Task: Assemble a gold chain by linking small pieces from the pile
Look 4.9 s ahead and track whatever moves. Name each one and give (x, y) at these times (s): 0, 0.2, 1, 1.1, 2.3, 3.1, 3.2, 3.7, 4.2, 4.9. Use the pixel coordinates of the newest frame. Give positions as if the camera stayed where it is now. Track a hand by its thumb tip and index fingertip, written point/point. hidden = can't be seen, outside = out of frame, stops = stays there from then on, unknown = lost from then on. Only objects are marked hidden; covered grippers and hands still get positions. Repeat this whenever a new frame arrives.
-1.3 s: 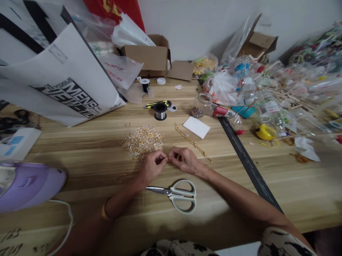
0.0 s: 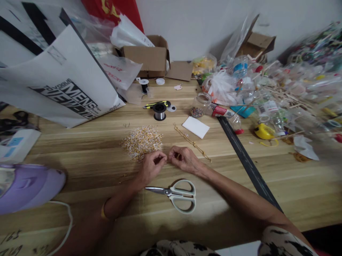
gold beaded chain: (168, 158) (168, 158) (168, 158) (168, 158) (167, 158) (168, 157) (167, 157) (167, 156) (156, 168) (159, 178)
left hand: (166, 159)/(166, 161) (166, 159)/(166, 161) (166, 159)/(167, 161) (166, 159)/(167, 161) (168, 156)/(168, 163) (169, 154)/(168, 159) (169, 153)/(168, 159) (167, 152)/(166, 158) (163, 121)/(154, 105) (162, 116)/(156, 100)
right hand: (171, 159)/(170, 160) (171, 159)/(170, 160) (171, 158)/(170, 160) (170, 158)/(170, 159) (169, 159)/(170, 156) (170, 158)/(170, 155) (169, 159)/(170, 156) (170, 156)/(171, 159) (174, 164)/(173, 169) (183, 181)/(183, 187)

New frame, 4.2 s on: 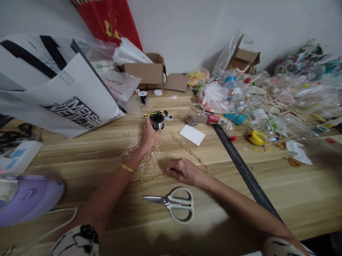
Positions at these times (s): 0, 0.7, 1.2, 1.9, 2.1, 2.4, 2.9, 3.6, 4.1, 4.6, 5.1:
gold beaded chain: (154, 176) (157, 186) (160, 181) (161, 178) (169, 176) stops
left hand: (161, 130)/(152, 115) (159, 125)/(153, 110) (160, 137)/(160, 126) (166, 148)/(169, 144) (168, 167)/(171, 167) (167, 169)/(168, 169) (168, 169)/(167, 171) (170, 171)/(169, 174) (170, 171)/(168, 175) (169, 166)/(171, 166) (170, 167)/(169, 170)
right hand: (171, 172)/(170, 176) (179, 189)/(180, 195) (182, 180)/(182, 183) (178, 174)/(176, 176) (177, 172)/(176, 174) stops

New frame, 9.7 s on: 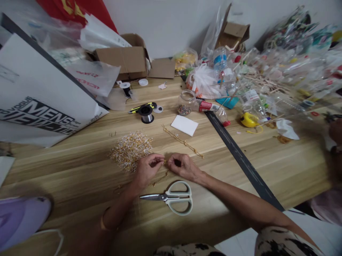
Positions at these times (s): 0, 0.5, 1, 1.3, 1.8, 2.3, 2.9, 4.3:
left hand: (162, 162)/(165, 159) (163, 163)/(166, 159) (164, 164)/(168, 158) (164, 164)/(169, 155) (164, 166)/(171, 155) (164, 166)/(171, 154) (163, 166)/(169, 155) (164, 162)/(164, 164)

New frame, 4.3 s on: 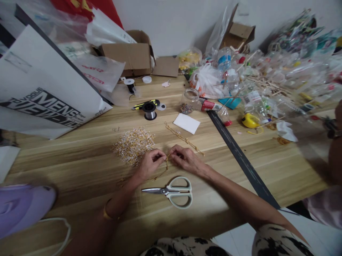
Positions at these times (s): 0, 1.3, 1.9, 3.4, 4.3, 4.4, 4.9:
left hand: (166, 158)/(166, 159) (166, 159)/(166, 160) (165, 158)/(165, 158) (166, 157)/(164, 153) stops

